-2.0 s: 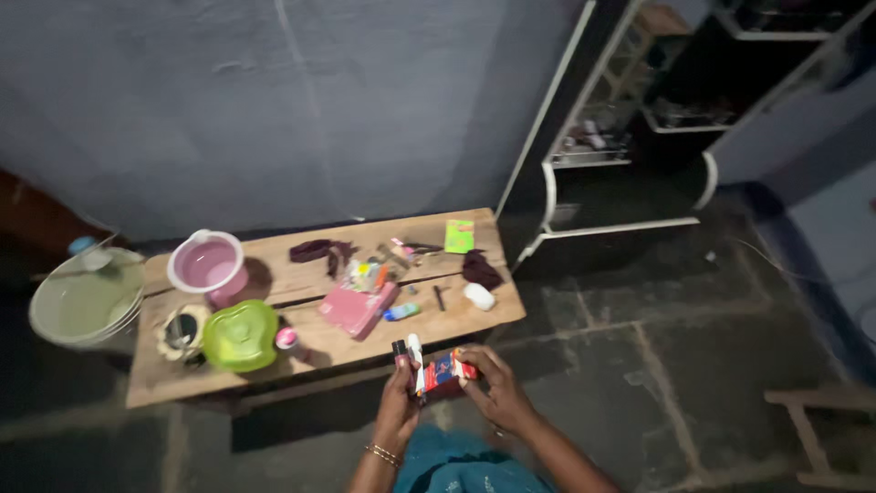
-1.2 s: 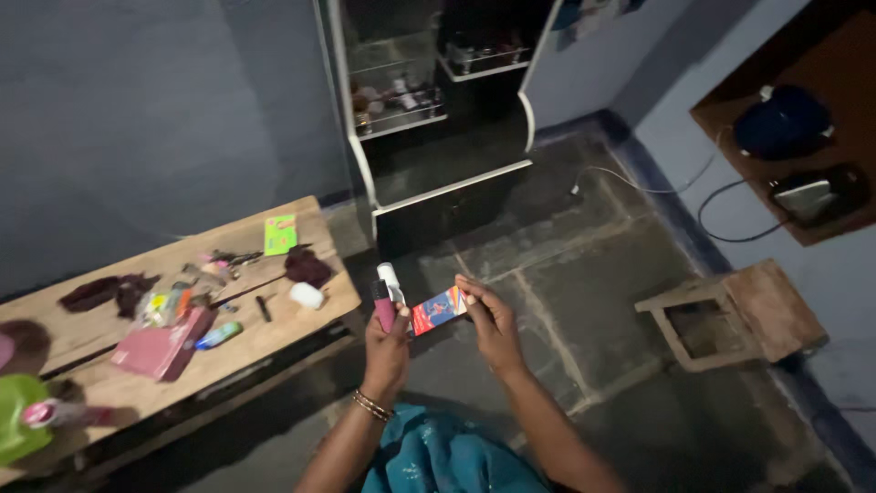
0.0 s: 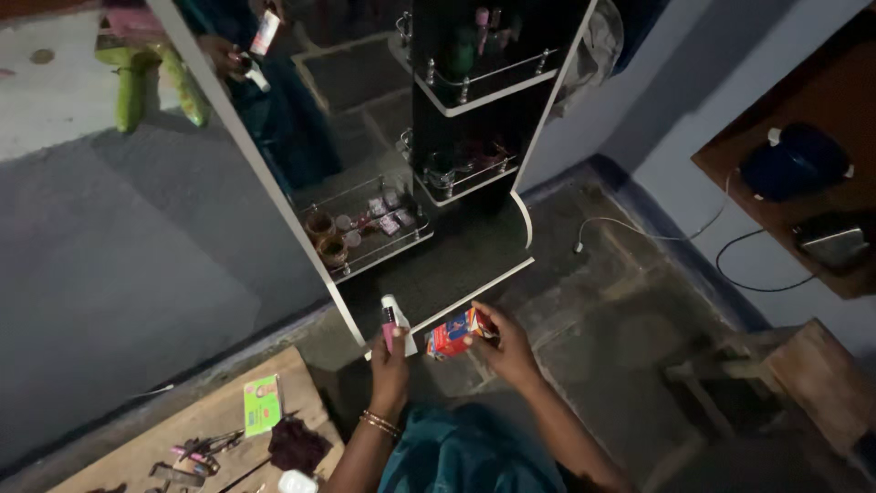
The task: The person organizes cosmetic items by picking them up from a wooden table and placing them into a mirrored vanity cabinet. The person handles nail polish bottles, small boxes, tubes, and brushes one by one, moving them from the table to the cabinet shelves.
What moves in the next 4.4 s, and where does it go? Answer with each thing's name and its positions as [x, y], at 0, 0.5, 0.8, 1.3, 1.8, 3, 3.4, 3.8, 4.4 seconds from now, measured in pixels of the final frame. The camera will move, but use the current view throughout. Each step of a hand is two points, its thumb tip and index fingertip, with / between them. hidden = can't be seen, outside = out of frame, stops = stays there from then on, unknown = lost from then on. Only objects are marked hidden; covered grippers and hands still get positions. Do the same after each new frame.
red and blue carton: [454, 333] [468, 237] [476, 204] [484, 160] [537, 18] outside [537, 32] [521, 82] [508, 164]
white tube: [396, 319] [377, 273] [397, 245] [411, 220] [414, 210] [414, 202] [415, 219] [405, 244] [417, 255]
pink bottle with black cap: [389, 330] [380, 282] [397, 254] [414, 228] [419, 221] [420, 215] [420, 232] [411, 256] [422, 267]
left hand: [397, 330]/[405, 331] [389, 289]/[390, 288] [408, 260]/[405, 265] [424, 234]/[420, 238] [430, 223]/[428, 227] [431, 218]/[427, 223] [431, 238]/[427, 239] [423, 261]/[417, 265] [433, 274]/[432, 279]
right hand: [468, 338]/[474, 303] [480, 250]/[488, 223] [486, 222]/[493, 197] [494, 183]/[504, 163] [551, 58]/[565, 29] [553, 17]/outside [554, 56]/[561, 21] [541, 101]/[541, 69] [511, 179]/[514, 154]

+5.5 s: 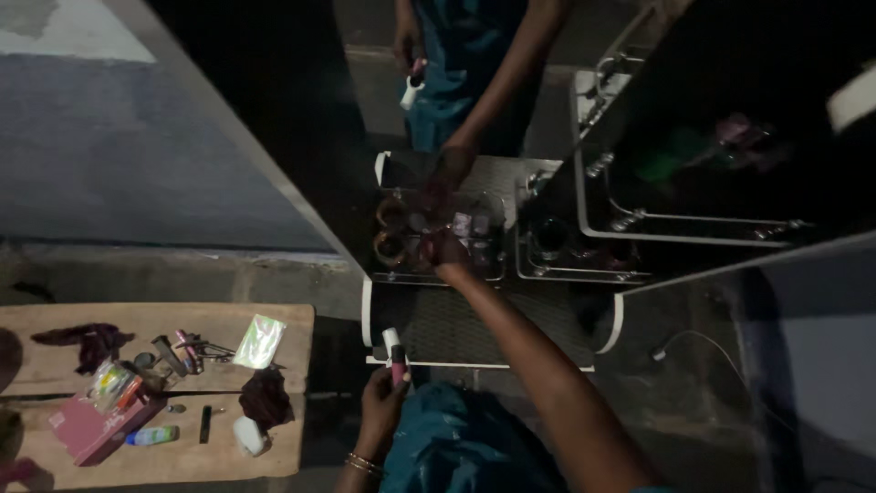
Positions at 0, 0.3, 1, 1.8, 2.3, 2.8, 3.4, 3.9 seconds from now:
white tube: [393, 344] [384, 350] [449, 313] [567, 324] [743, 175] [698, 184] [722, 193] [722, 193]
pink bottle with black cap: [398, 367] [392, 371] [444, 335] [484, 330] [464, 333] [461, 333] [496, 341] [604, 269]
left hand: [405, 377]/[399, 371] [400, 380]/[396, 377] [449, 352]/[450, 339] [490, 349]/[496, 339] [469, 349]/[474, 339] [467, 349]/[468, 338] [503, 360]/[504, 343] [519, 352]/[507, 323]
right hand: [424, 239]/[422, 243] [417, 235]/[417, 242] [464, 304]/[457, 300] [587, 322]/[584, 315] [744, 191]/[771, 168] [720, 181]/[726, 165] [559, 336]/[564, 318] [638, 295]/[642, 283]

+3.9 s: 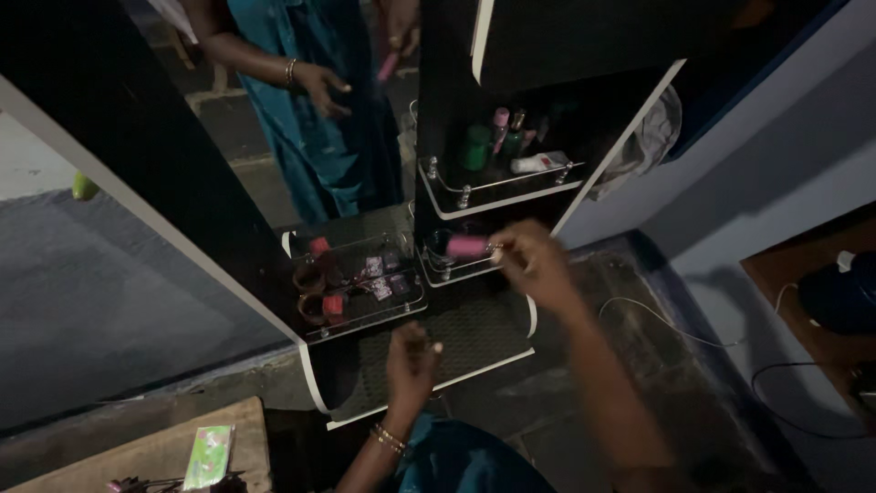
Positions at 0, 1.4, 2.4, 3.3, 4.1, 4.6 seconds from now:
pink bottle with black cap: [471, 246] [502, 160] [502, 160] hidden hidden hidden
left hand: [439, 346]/[422, 326] [409, 374]/[396, 363] outside [377, 379]/[378, 380] [384, 373]/[385, 372] [367, 380]/[367, 379]
right hand: [496, 253]/[495, 243] [554, 156]/[555, 144] [477, 228]/[474, 226] [507, 158]/[538, 144] [553, 145]/[549, 125] [581, 130]/[583, 128]

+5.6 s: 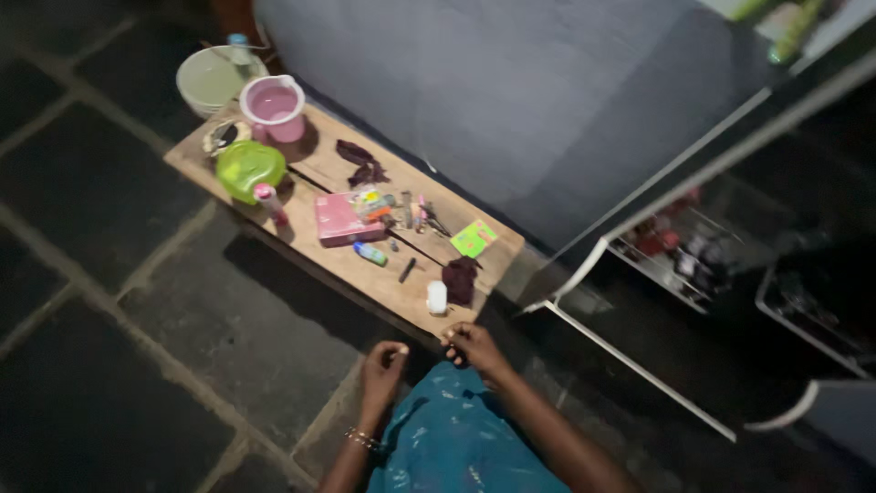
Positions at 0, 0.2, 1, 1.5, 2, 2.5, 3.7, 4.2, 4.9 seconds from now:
small bottle with blue cap: [370, 253] [370, 253] [370, 253] [370, 253] [345, 267] [330, 251] [461, 422] [551, 465] [779, 403]
tiny blue nail polish bottle: [393, 245] [393, 245] [393, 245] [375, 259] [357, 273] [373, 277] [475, 454] outside [809, 486]
left hand: [404, 349]/[403, 347] [369, 353]/[368, 352] [345, 274]/[339, 276] [360, 278]/[350, 283] [364, 273]/[356, 274] [343, 266]/[346, 267] [471, 443]/[477, 444] [545, 453]/[553, 457] [735, 408]/[746, 391]
right hand: [449, 332]/[445, 337] [427, 315]/[423, 320] [386, 262]/[385, 263] [365, 275]/[366, 265] [348, 282]/[351, 273] [366, 280]/[370, 272] [470, 456]/[485, 449] outside [797, 481]/[809, 480]

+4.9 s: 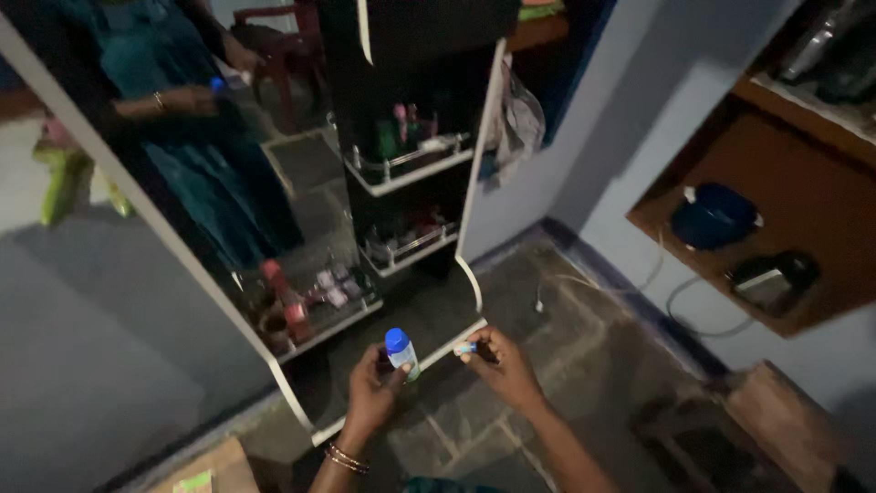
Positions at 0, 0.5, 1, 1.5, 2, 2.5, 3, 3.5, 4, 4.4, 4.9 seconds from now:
small bottle with blue cap: [401, 353] [368, 201] [381, 120] [385, 124] [380, 135] [382, 115] stops
tiny blue nail polish bottle: [468, 348] [425, 225] [415, 141] hidden hidden hidden hidden hidden hidden hidden hidden
left hand: [410, 365]/[401, 349] [378, 216]/[363, 203] [385, 142]/[369, 111] [382, 146]/[380, 133] [382, 156]/[378, 159] [330, 215]/[327, 203] [274, 477]/[263, 482] outside outside outside outside
right hand: [464, 354]/[466, 343] [426, 236]/[423, 224] [421, 137]/[414, 123] [412, 151]/[410, 150] [412, 149]/[404, 145] [366, 185]/[366, 185] [287, 416]/[288, 416] outside outside outside outside

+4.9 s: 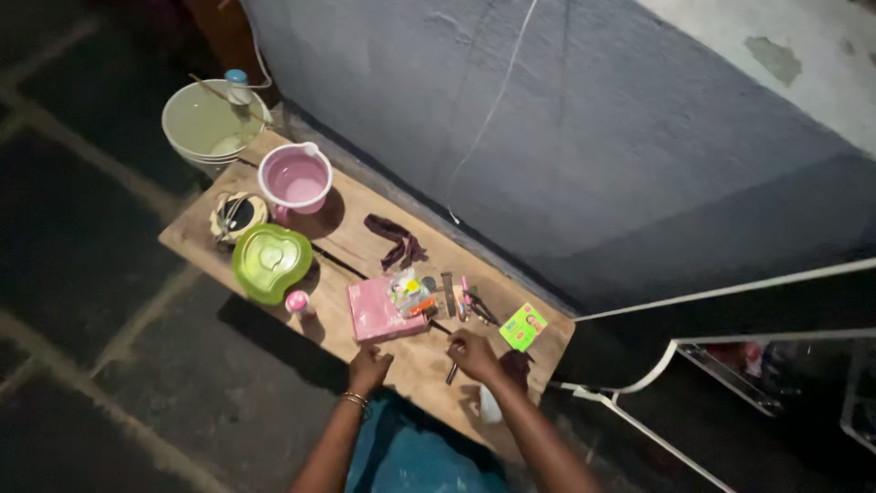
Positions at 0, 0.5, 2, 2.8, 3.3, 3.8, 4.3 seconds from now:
clear printed packet with orange strip: [411, 293] [411, 293] [401, 287] [509, 292] [623, 411] outside outside
small round container: [428, 283] [428, 283] [439, 300] [518, 369] outside outside outside
left hand: [396, 350]/[377, 346] [410, 311]/[392, 303] [389, 294]/[391, 290] [474, 299]/[475, 298] [592, 417]/[585, 407] outside outside
right hand: [447, 348]/[450, 339] [429, 313]/[432, 298] [443, 300]/[444, 296] [515, 372]/[521, 364] outside outside outside

